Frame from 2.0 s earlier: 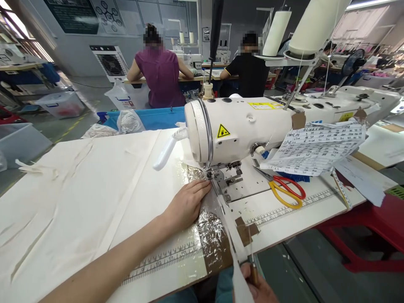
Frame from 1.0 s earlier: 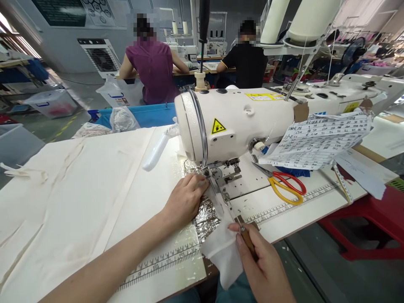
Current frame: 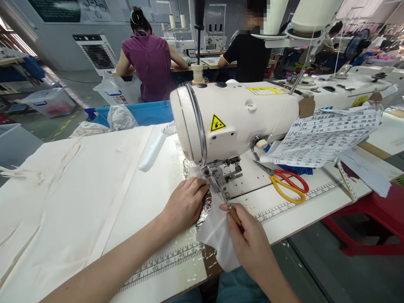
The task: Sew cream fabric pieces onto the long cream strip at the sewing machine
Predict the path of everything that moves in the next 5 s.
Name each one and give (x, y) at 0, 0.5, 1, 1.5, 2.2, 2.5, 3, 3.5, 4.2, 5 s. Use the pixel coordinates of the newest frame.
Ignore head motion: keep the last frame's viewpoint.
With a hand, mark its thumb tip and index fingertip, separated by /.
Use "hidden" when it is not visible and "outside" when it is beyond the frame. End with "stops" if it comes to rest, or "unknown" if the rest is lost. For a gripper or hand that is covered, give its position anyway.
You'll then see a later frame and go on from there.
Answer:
wooden-handled awl: (232, 212) (224, 217) (219, 221) (218, 196) (217, 194) (216, 193) (217, 192) (215, 192) (215, 191) (248, 247)
sheer cream fabric piece: (217, 229) (211, 230) (206, 226) (206, 211) (206, 210) (205, 210) (206, 208) (206, 208) (207, 209) (222, 240)
left hand: (201, 194)/(212, 188) (201, 192)/(210, 183) (202, 178)/(203, 182) (204, 179)/(204, 184) (204, 178)/(205, 184) (204, 178)/(205, 183) (203, 179)/(204, 183) (205, 180)/(205, 180) (201, 179)/(206, 183) (204, 196)/(214, 186)
right hand: (230, 214)/(220, 209) (225, 221)/(213, 213) (223, 231)/(213, 218) (225, 206)/(219, 194) (224, 205)/(217, 194) (223, 204)/(216, 191) (224, 204)/(217, 193) (222, 205)/(217, 192) (221, 203)/(218, 191) (258, 259)/(243, 245)

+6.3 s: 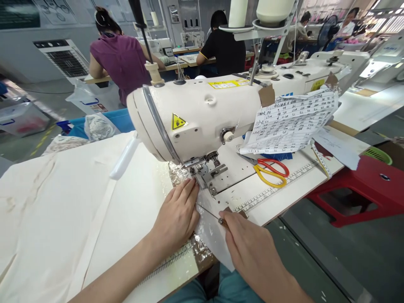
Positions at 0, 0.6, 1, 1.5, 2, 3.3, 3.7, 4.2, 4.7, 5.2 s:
wooden-handled awl: (221, 221) (210, 215) (205, 205) (213, 219) (248, 209) hidden (227, 221) (204, 216) (216, 222) (230, 229)
sheer cream fabric piece: (210, 226) (205, 216) (200, 209) (199, 206) (184, 179) (177, 174) (176, 168) (174, 167) (174, 162) (173, 159)
left hand: (196, 205)/(203, 185) (197, 205)/(204, 187) (190, 195)/(195, 181) (197, 201)/(199, 187) (202, 203)/(200, 186) (201, 203)/(199, 185) (196, 196)/(194, 184) (194, 197)/(194, 188) (189, 193)/(193, 180) (182, 186)/(190, 177)
right hand: (231, 226)/(218, 215) (220, 221)/(208, 212) (215, 210)/(203, 204) (212, 223)/(203, 214) (239, 207)/(233, 202) unknown

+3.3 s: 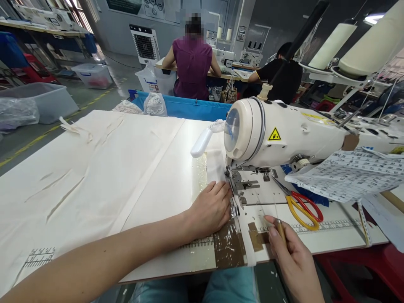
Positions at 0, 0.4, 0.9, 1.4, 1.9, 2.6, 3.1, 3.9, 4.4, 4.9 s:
wooden-handled awl: hidden (261, 234) (234, 219) (247, 229) (264, 243) outside outside outside outside outside
sheer cream fabric piece: (216, 171) (215, 165) (215, 164) (215, 159) (216, 156) (211, 156) stops
long cream fabric strip: (145, 180) (145, 180) (145, 180) (145, 180) (145, 180) (145, 180) (145, 180) (150, 187) (140, 192) (144, 190)
left hand: (232, 206)/(232, 190) (228, 198)/(228, 186) (225, 198)/(226, 190) (222, 192)/(226, 182) (219, 183)/(226, 178) (218, 226)/(227, 213) (169, 270)/(176, 253) (138, 276)/(139, 264) (125, 287)/(122, 279) (117, 302)/(118, 299)

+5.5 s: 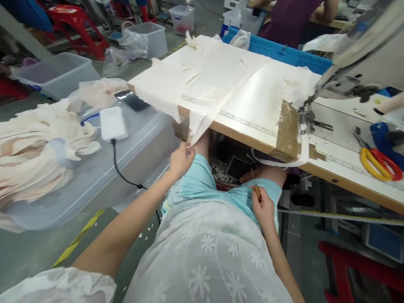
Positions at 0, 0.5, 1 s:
long cream fabric strip: (224, 99) (234, 106) (237, 104)
left hand: (194, 149)/(189, 146) (193, 154)/(193, 145) (199, 151)/(197, 148)

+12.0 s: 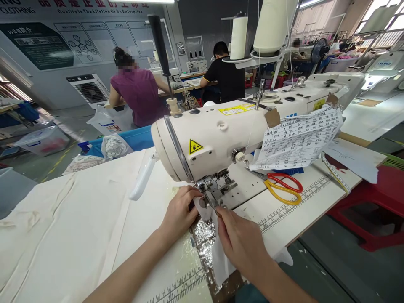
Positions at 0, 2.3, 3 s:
sheer cream fabric piece: (216, 240) (242, 260) (233, 273)
left hand: (201, 197)/(202, 198) (197, 215)/(207, 200) (195, 207)/(207, 199)

